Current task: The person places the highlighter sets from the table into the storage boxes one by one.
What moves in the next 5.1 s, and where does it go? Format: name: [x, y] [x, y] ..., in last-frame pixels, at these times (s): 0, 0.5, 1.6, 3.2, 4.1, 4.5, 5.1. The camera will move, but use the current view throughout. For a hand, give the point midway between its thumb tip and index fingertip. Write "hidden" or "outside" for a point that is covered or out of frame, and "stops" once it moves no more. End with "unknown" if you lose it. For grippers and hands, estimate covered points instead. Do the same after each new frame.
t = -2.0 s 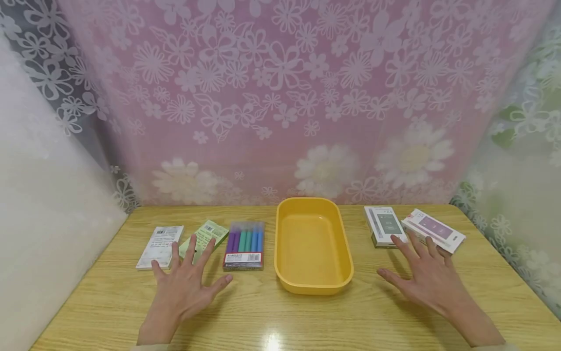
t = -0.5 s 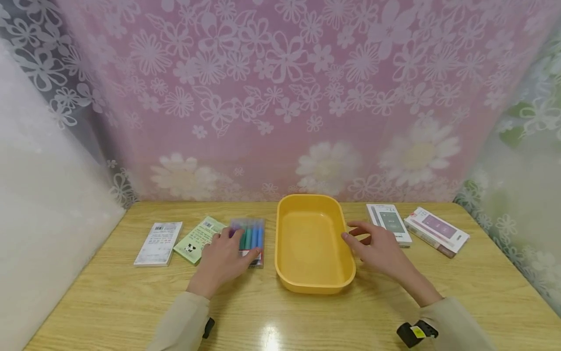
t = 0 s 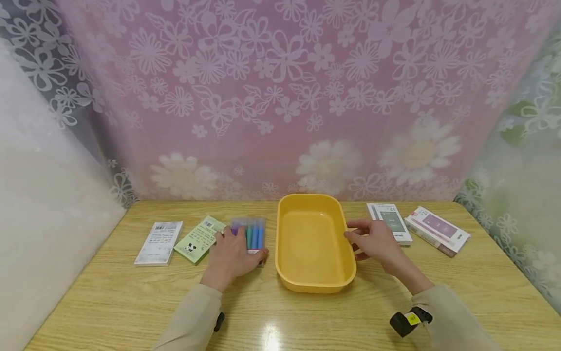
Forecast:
clear pack of purple, green and blue highlighters: [248, 240] [249, 242] [247, 242] [260, 228] [304, 232] [312, 241] [320, 252]
left hand: [261, 238] [259, 244] [256, 241] [275, 232] [314, 241] [324, 250] [333, 261]

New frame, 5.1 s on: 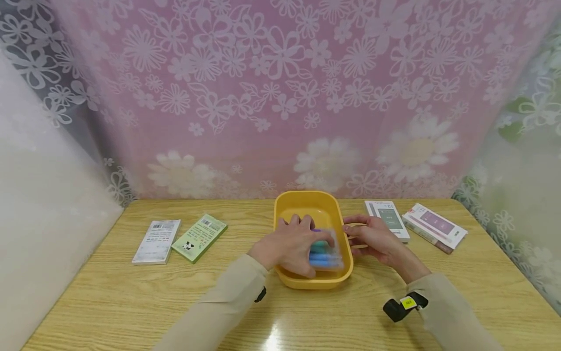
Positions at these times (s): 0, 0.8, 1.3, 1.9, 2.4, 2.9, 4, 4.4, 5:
left hand: [331, 258] [329, 263] [329, 264] [327, 265] [329, 256] [324, 242] [290, 235] [276, 229] [255, 227]

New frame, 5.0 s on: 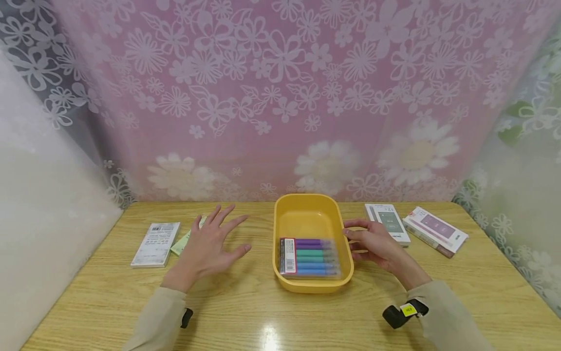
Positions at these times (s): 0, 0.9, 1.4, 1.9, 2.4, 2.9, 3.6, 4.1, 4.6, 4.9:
light green panda-print pack: [189, 239] [189, 239] [189, 239] [212, 234] [215, 235] [218, 234] [229, 225] [240, 223] [256, 222] [263, 219]
left hand: [255, 230] [230, 227] [228, 231] [226, 234] [229, 236] [230, 233] [241, 226] [247, 225] [261, 224] [268, 223]

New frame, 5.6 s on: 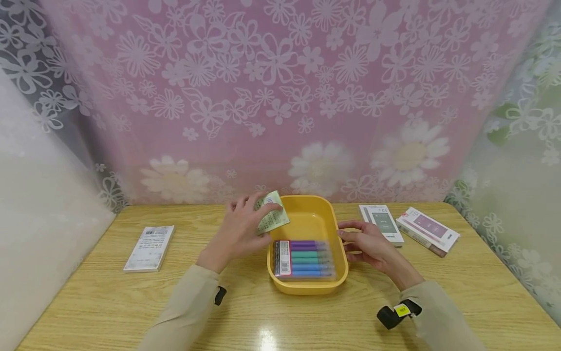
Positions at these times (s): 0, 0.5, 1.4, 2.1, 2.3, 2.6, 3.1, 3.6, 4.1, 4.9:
light green panda-print pack: [267, 214] [281, 213] [302, 213] [305, 219] [306, 223] [307, 222] [308, 225] [308, 227] [301, 226] [301, 226]
left hand: [281, 221] [295, 219] [316, 220] [316, 227] [317, 229] [317, 228] [317, 228] [316, 227] [308, 225] [281, 230]

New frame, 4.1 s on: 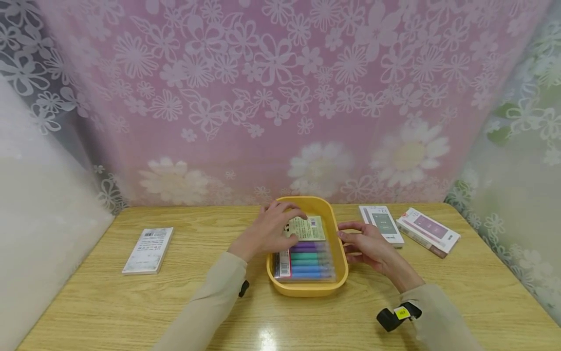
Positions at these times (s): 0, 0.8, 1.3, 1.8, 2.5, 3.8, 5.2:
white printed flat pack: [147, 251] [147, 251] [147, 251] [147, 251] [147, 251] [161, 238] [186, 227]
left hand: [307, 226] [281, 232] [265, 234] [242, 237] [212, 237] [178, 239] [201, 232]

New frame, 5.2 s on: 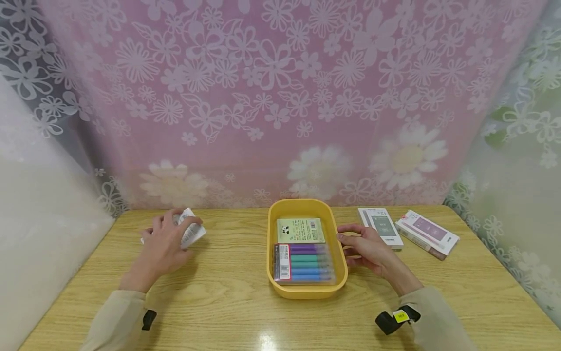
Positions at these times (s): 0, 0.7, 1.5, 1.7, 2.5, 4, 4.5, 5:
white printed flat pack: [186, 229] [200, 227] [214, 223] [217, 222] [226, 218] [264, 216] [281, 217] [297, 217]
left hand: [201, 235] [214, 232] [227, 227] [230, 227] [240, 223] [277, 224] [296, 226] [311, 226]

